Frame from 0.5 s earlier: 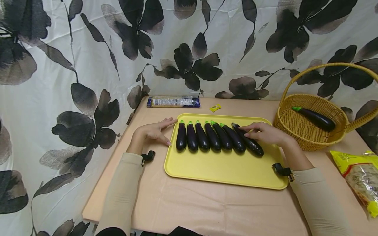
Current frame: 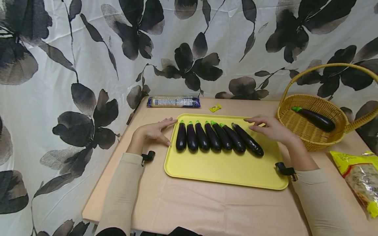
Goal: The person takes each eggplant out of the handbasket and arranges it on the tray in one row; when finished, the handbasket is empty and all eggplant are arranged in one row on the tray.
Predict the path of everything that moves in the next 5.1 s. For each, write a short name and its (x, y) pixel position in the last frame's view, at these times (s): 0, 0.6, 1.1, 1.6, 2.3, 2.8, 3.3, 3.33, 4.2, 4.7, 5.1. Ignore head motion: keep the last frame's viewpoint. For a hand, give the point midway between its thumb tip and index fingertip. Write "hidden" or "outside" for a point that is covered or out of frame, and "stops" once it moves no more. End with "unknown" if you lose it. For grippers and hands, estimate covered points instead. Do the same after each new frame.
dark purple eggplant with green stem: (315, 119) (315, 119) (315, 119) (315, 119) (311, 115) (307, 119) (306, 120) (306, 120) (303, 113) (303, 113) (299, 110)
right hand: (247, 124) (270, 110) (291, 104) (297, 104) (309, 108) (304, 113) (303, 113) (303, 113) (304, 106) (302, 107) (299, 105)

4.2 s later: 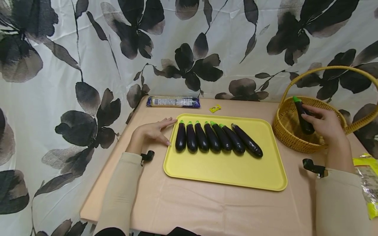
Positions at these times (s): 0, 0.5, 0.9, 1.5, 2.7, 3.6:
dark purple eggplant with green stem: (304, 116) (303, 116) (300, 114) (290, 114) (262, 129) (259, 137)
right hand: (304, 108) (302, 109) (299, 108) (290, 110) (257, 124) (252, 132)

